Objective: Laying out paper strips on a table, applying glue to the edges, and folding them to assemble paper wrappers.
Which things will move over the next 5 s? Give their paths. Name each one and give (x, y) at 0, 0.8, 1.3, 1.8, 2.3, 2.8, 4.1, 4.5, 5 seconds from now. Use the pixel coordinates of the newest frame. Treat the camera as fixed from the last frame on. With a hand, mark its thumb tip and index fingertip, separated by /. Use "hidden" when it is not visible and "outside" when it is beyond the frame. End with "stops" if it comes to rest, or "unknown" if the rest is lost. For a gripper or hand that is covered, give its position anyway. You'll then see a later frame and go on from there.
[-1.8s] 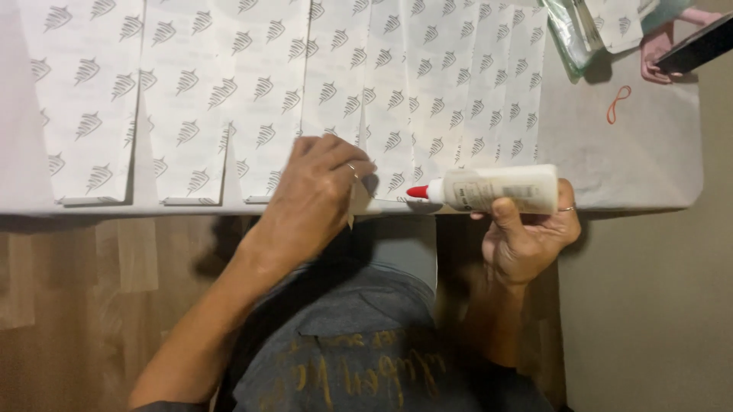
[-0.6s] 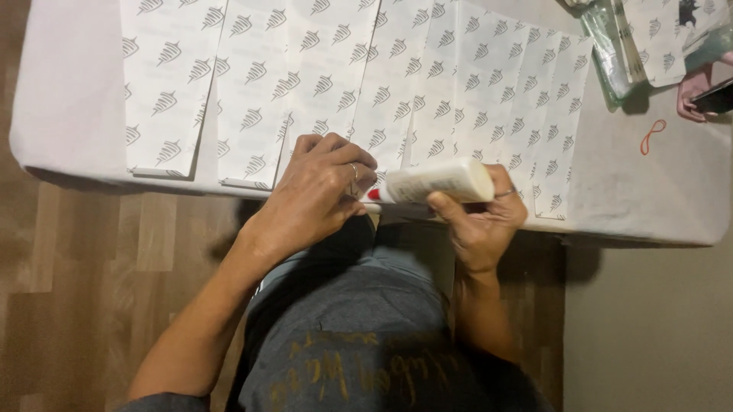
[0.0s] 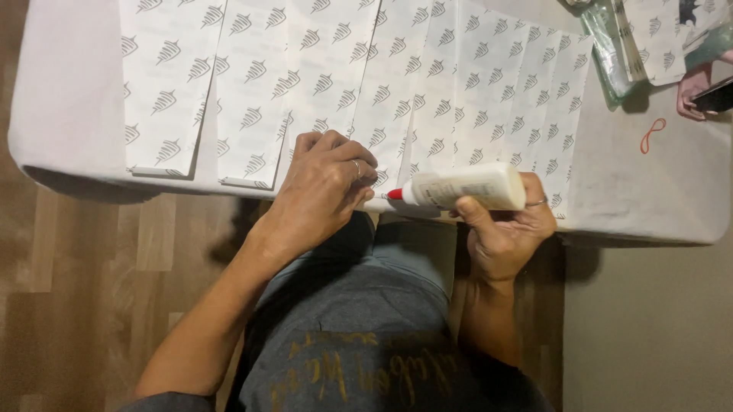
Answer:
white glue bottle with red tip: (464, 188) (425, 180) (479, 185) (389, 168) (388, 170) (370, 165) (373, 166) (403, 159) (323, 154)
left hand: (370, 193)/(368, 186) (353, 178)/(367, 189) (328, 172)/(347, 180) (303, 198)/(293, 188) (299, 202)/(299, 181) (298, 202)/(297, 185) (283, 176)/(303, 176) (252, 152)/(258, 156) (241, 191)/(238, 171)
right hand: (463, 195)/(491, 182) (430, 190)/(455, 173) (477, 191)/(503, 182) (391, 177)/(415, 159) (389, 179)/(410, 157) (373, 177)/(393, 153) (374, 178)/(398, 158) (403, 169)/(429, 154) (327, 164)/(348, 142)

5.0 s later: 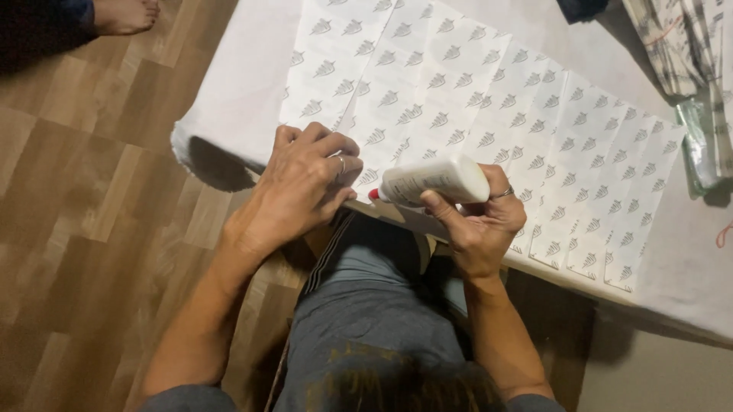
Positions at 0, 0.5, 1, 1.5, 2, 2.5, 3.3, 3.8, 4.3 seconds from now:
white glue bottle with red tip: (434, 182) (433, 180) (422, 172) (441, 183) (437, 187) (420, 178) (374, 148) (366, 147) (355, 143)
left hand: (347, 197)/(351, 179) (341, 204)/(353, 181) (342, 206)/(353, 177) (355, 186)/(356, 176) (345, 171)/(356, 178) (340, 173)/(355, 179) (295, 162)/(296, 149) (285, 161)/(294, 150) (269, 180)/(295, 151)
right hand: (436, 191)/(460, 177) (432, 188)/(454, 170) (420, 181)/(439, 162) (443, 193)/(469, 178) (434, 195)/(457, 178) (416, 185)/(438, 167) (377, 157)/(400, 140) (364, 157)/(387, 140) (350, 153)/(368, 128)

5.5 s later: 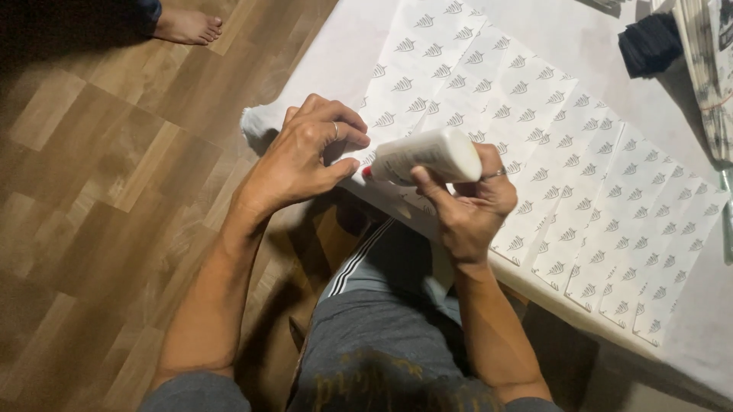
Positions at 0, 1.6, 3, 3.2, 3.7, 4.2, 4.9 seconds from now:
white glue bottle with red tip: (424, 158) outside stops
leaf-printed white paper strip: (680, 263) (680, 263) (661, 253) (664, 252) (667, 252) (678, 255) (679, 261)
left hand: (351, 168)/(364, 151) (389, 159)/(392, 150) (630, 321)/(646, 319) (639, 322)/(648, 319) (637, 319)/(642, 314) (652, 326)/(660, 315) (644, 321)/(636, 319)
right hand: (422, 164)/(446, 151) outside (667, 335)/(686, 325) (665, 333)/(685, 322) (667, 333)/(680, 324) (669, 328)/(673, 327) (664, 330)/(666, 333)

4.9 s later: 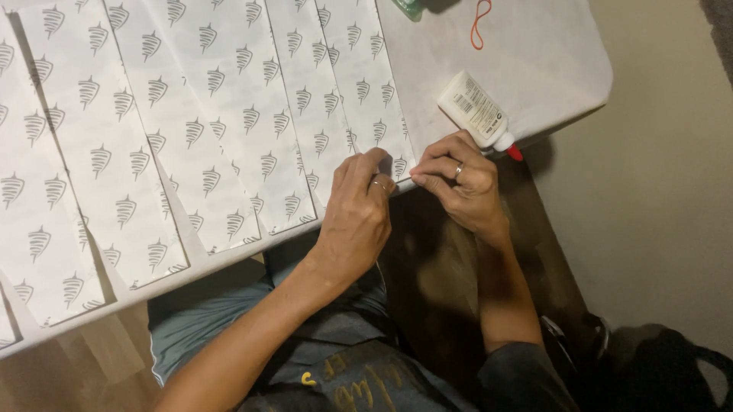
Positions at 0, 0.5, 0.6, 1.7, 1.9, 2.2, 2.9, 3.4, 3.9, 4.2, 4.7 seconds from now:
leaf-printed white paper strip: (331, 98) (331, 98) (331, 98) (331, 98) (331, 98) (331, 98) (315, 103) (314, 102) (321, 108) stops
left hand: (388, 180)/(386, 182) (384, 181)/(384, 183) (385, 182)/(385, 183) (382, 185)/(391, 171) (374, 183)/(391, 175) (374, 203)/(381, 189) (336, 206)/(330, 199) (337, 200)/(329, 196) (340, 207)/(336, 208) (334, 197)/(329, 206) (329, 203)/(332, 199)
right hand: (409, 171)/(414, 171) (405, 169)/(417, 160) (403, 166)/(417, 156) (413, 159)/(423, 144) (399, 164)/(419, 145) (419, 158)/(429, 146) (360, 191)/(359, 181) (358, 191)/(360, 188) (367, 194)/(372, 193) (361, 188)/(372, 192) (344, 190)/(359, 174)

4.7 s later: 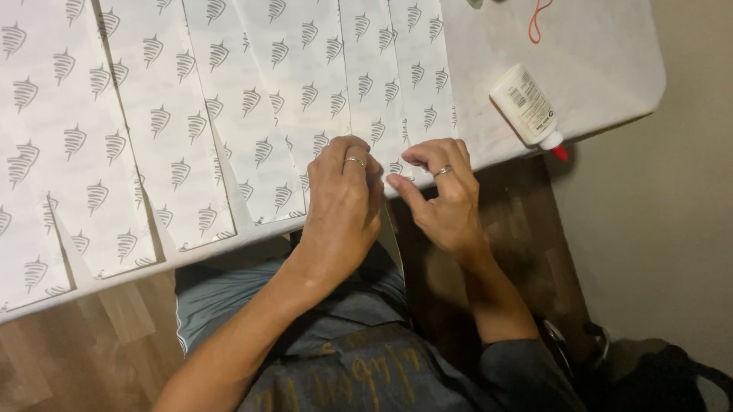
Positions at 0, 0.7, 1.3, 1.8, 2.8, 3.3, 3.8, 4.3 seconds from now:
right hand: (388, 171)/(405, 157) (427, 157)/(423, 154) (424, 198)/(412, 200) (430, 201)/(414, 199) (468, 189)/(462, 191) (431, 171)/(434, 169) (411, 169)/(413, 157) (414, 168)/(417, 154)

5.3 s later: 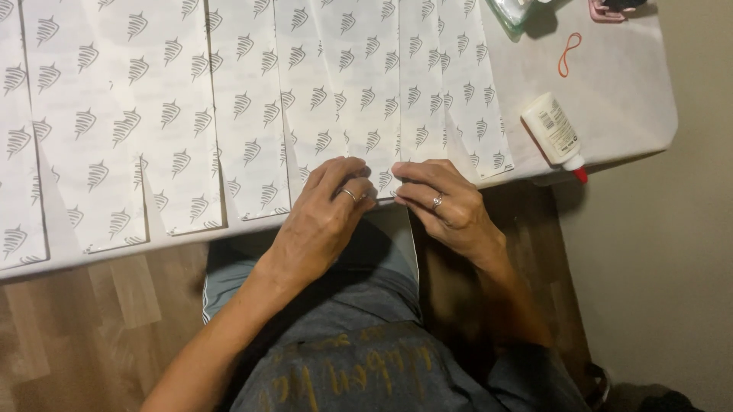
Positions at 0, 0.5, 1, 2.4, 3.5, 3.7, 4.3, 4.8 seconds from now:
right hand: (392, 195)/(396, 192) (395, 194)/(398, 194) (395, 183)/(403, 190) (395, 190)/(402, 193) (402, 182)/(401, 183) (402, 182)/(400, 183) (408, 178)/(407, 176) (411, 177)/(425, 168)

